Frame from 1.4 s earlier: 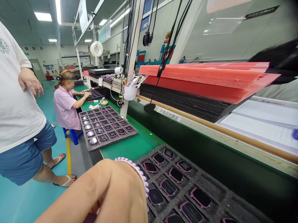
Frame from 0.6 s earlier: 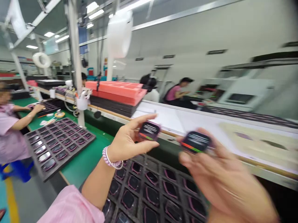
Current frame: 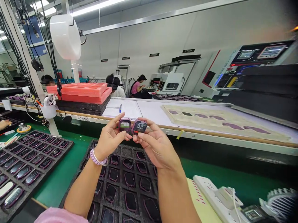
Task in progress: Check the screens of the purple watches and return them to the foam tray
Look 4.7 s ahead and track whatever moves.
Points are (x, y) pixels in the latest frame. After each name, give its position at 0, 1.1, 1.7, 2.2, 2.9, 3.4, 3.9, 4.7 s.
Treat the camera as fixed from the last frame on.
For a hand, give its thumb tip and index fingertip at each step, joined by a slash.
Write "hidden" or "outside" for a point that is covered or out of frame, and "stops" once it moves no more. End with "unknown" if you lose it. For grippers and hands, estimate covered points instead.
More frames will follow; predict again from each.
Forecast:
purple smartwatch: (125, 126) (124, 126) (119, 125) (120, 125) (115, 113) (126, 119) (122, 120) (119, 127)
purple smartwatch: (140, 127) (136, 128) (134, 128) (134, 128) (134, 115) (144, 121) (137, 122) (133, 129)
left hand: (130, 132)/(125, 113) (124, 128)/(124, 116) (117, 126)/(119, 116) (122, 129)/(120, 113) (121, 119)/(120, 105) (132, 128)/(127, 107) (130, 129)/(124, 112) (125, 133)/(120, 118)
right hand: (137, 132)/(138, 119) (134, 127)/(133, 122) (137, 124)/(132, 122) (131, 130)/(132, 121) (137, 109)/(134, 109) (143, 130)/(142, 111) (136, 130)/(135, 114) (133, 135)/(131, 121)

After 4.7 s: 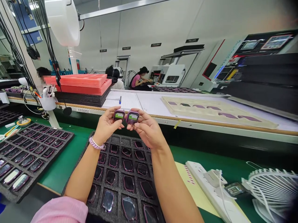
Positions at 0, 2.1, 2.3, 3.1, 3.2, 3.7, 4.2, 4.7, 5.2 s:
purple smartwatch: (119, 116) hidden (105, 111) (116, 139) stops
purple smartwatch: (133, 118) hidden (148, 116) (129, 138) (128, 139) hidden hidden hidden (125, 139)
purple smartwatch: (138, 144) (138, 144) (138, 144) hidden hidden hidden (132, 136) (112, 144) (115, 147)
purple smartwatch: (151, 147) (151, 147) (151, 147) (151, 147) (151, 147) (149, 146) (147, 144) (120, 149) (122, 148)

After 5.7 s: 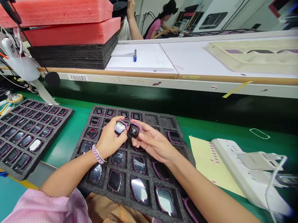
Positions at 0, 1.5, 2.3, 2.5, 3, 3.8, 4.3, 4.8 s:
purple smartwatch: (134, 131) (137, 133) (138, 134) (138, 134) (140, 128) (140, 132) stops
left hand: (125, 132)/(125, 119) (125, 133)/(125, 120) (126, 134)/(126, 121) (126, 134)/(126, 120) (127, 128)/(122, 117) (126, 124)/(125, 121) (127, 132)/(125, 123) (130, 133)/(126, 124)
right hand: (138, 134)/(130, 121) (142, 137)/(133, 123) (143, 138)/(133, 124) (142, 138)/(133, 123) (145, 125)/(136, 118) (138, 133)/(134, 124) (137, 135)/(134, 125) (136, 138)/(134, 126)

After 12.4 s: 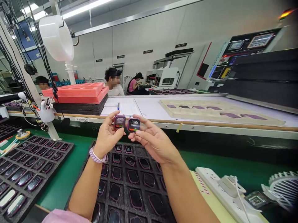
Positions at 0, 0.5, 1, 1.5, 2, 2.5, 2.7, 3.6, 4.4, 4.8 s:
purple smartwatch: (120, 121) (125, 124) (125, 125) (123, 122) (122, 122) (121, 121) (121, 121) (118, 91) (112, 117) (117, 124)
purple smartwatch: (134, 125) (137, 126) (138, 126) (137, 125) (138, 125) (138, 124) (138, 123) (141, 94) (147, 119) (137, 125)
left hand: (127, 129)/(120, 112) (126, 128)/(124, 113) (125, 129)/(125, 115) (123, 126)/(120, 111) (127, 129)/(122, 112) (127, 128)/(122, 111) (127, 128)/(122, 111) (121, 100)/(120, 79) (121, 124)/(113, 105) (122, 128)/(118, 114)
right hand: (134, 131)/(132, 116) (134, 129)/(136, 118) (133, 129)/(136, 119) (137, 125)/(135, 118) (141, 123)/(137, 117) (135, 131)/(138, 117) (136, 130)/(138, 117) (141, 103)/(141, 86) (147, 128)/(147, 109) (136, 129)/(135, 118)

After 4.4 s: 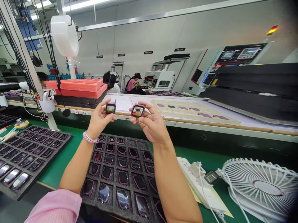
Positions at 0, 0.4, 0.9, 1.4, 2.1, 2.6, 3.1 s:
purple smartwatch: (110, 108) (114, 115) (116, 116) (116, 117) (108, 114) (107, 118) (104, 124)
purple smartwatch: (138, 111) (130, 116) (130, 117) (130, 118) (141, 119) (149, 125) (157, 131)
left hand: (117, 114)/(111, 99) (118, 118)/(115, 107) (119, 120)/(117, 109) (119, 120)/(118, 111) (109, 117)/(107, 106) unknown
right hand: (137, 118)/(139, 104) (129, 119)/(129, 111) (130, 119)/(130, 111) (129, 119)/(129, 111) (143, 117)/(137, 113) unknown

